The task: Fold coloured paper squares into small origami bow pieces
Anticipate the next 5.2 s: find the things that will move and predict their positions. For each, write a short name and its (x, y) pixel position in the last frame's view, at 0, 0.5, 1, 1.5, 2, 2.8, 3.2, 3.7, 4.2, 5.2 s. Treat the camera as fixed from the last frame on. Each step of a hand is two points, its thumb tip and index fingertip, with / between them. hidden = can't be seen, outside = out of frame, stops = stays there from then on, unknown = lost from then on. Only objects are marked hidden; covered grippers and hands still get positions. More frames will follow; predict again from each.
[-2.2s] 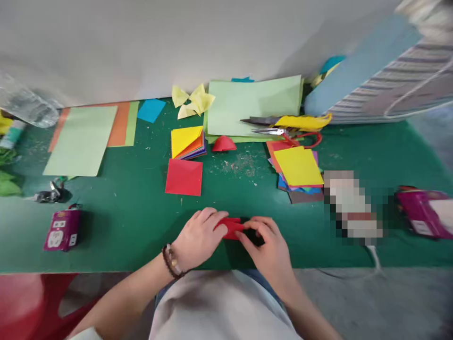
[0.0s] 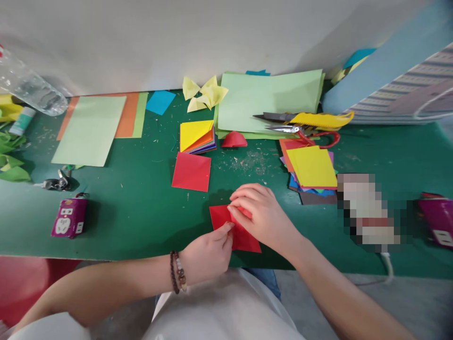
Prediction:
left hand: (225, 252)/(230, 241) (228, 248)/(233, 237) (219, 232)/(225, 217) (228, 268)/(217, 202) (220, 233)/(227, 219) (236, 255)/(237, 234) stops
right hand: (233, 204)/(233, 210) (260, 242)/(243, 237) (249, 228)/(245, 221) (248, 245)/(248, 236) (246, 223)/(248, 214) (244, 221)/(243, 214) stops

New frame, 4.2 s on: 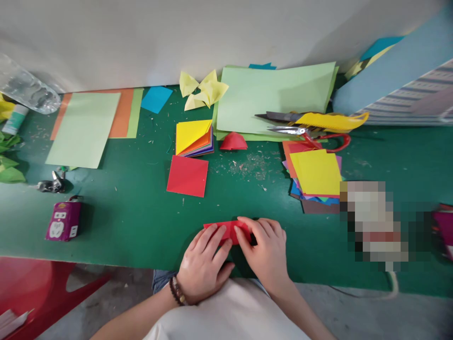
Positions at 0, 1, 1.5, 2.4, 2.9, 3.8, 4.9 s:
left hand: (232, 263)/(231, 241) (231, 262)/(232, 240) (231, 262)/(232, 239) (233, 267)/(232, 239) (215, 240)/(229, 229) (216, 240)/(229, 230) (218, 239)/(228, 233)
right hand: (239, 228)/(240, 220) (239, 227)/(239, 219) (239, 227)/(241, 218) (239, 226)/(242, 217) (236, 242)/(236, 244) (222, 246)/(225, 254) (210, 251)/(210, 255)

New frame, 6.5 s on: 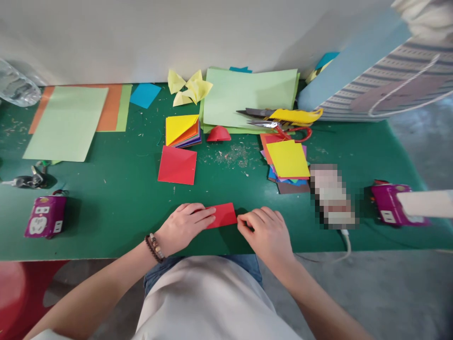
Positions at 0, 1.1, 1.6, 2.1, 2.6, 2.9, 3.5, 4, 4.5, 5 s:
red paper square: (218, 215) (218, 216) (216, 216) (219, 215) (218, 214) (217, 216) (218, 210) (217, 221) (223, 184) (221, 149)
left hand: (204, 225)/(216, 218) (203, 225)/(216, 216) (206, 225)/(216, 217) (202, 224)/(215, 220) (208, 225)/(217, 216) (207, 226)/(216, 216) (207, 223)/(194, 188) (210, 212)/(202, 217) (227, 186)/(217, 167) (219, 143)/(233, 131)
right hand: (243, 217)/(244, 225) (200, 231)/(200, 237) (236, 223)/(236, 229) (204, 229)/(205, 237) (221, 225)/(220, 232) (239, 220)/(238, 230) (242, 216)/(242, 220) (237, 220)/(239, 233) (239, 205)/(244, 199) (245, 171)/(236, 149)

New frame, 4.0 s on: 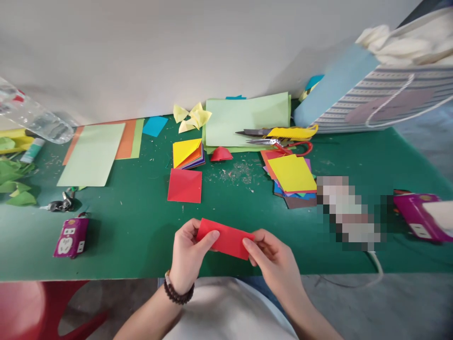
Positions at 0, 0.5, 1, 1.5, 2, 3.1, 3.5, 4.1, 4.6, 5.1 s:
red paper square: (225, 239) (226, 203) (219, 174) (218, 170) (226, 172) (232, 171) (233, 173) (233, 172) (235, 108) (217, 111)
left hand: (217, 230)/(211, 235) (228, 206)/(219, 188) (216, 170)/(228, 159) (211, 160)/(211, 161) (223, 164)/(222, 162) (237, 171)/(233, 169) (238, 174)/(235, 170) (239, 173)/(235, 173) (232, 133)/(233, 130) (210, 124)/(214, 129)
right hand: (244, 238)/(249, 252) (243, 223)/(246, 217) (243, 192)/(232, 174) (240, 188)/(235, 165) (240, 188)/(234, 186) (244, 173)/(256, 146) (243, 174)/(250, 154) (239, 177)/(242, 160) (245, 117)/(253, 101) (223, 123)/(232, 116)

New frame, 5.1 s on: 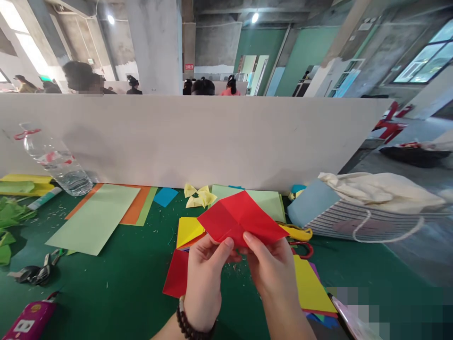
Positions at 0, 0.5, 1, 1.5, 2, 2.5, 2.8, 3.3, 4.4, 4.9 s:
red paper square: (239, 221) (245, 221) (238, 233) (233, 236) (219, 233) (217, 234) (216, 231) (218, 228) (233, 232) (237, 225)
left hand: (237, 237)/(238, 238) (235, 238)/(241, 241) (240, 242)/(232, 238) (239, 243)/(232, 236) (224, 238)/(213, 238) (223, 236)/(213, 238) (221, 235)/(211, 234) (223, 233)/(215, 230) (235, 236)/(229, 239) (247, 244)/(239, 238)
right hand: (244, 231)/(250, 224) (251, 230)/(257, 227) (247, 236)/(247, 216) (242, 241)/(244, 213) (235, 239)/(231, 222) (234, 237)/(236, 247) (238, 234)/(239, 249) (242, 232)/(245, 251) (237, 235)/(233, 233) (243, 230)/(238, 229)

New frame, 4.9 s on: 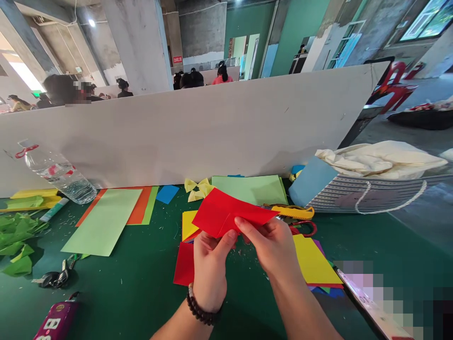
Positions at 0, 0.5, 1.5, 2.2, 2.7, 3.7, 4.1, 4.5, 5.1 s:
red paper square: (230, 213) (235, 213) (219, 211) (224, 213) (220, 214) (220, 228) (220, 229) (224, 201) (227, 212)
left hand: (239, 230)/(233, 225) (236, 227)/(236, 229) (221, 224)/(224, 230) (227, 225)/(227, 219) (224, 225)/(228, 227) (225, 226)/(223, 220) (225, 227)/(222, 222) (233, 227)/(225, 224) (224, 230)/(220, 233)
right hand: (236, 217)/(233, 217) (240, 216)/(238, 215) (225, 224)/(220, 232) (240, 219)/(239, 224) (265, 204)/(250, 197) (240, 226)/(244, 241) (240, 226)/(242, 238) (235, 219)/(236, 232) (228, 230)/(223, 231)

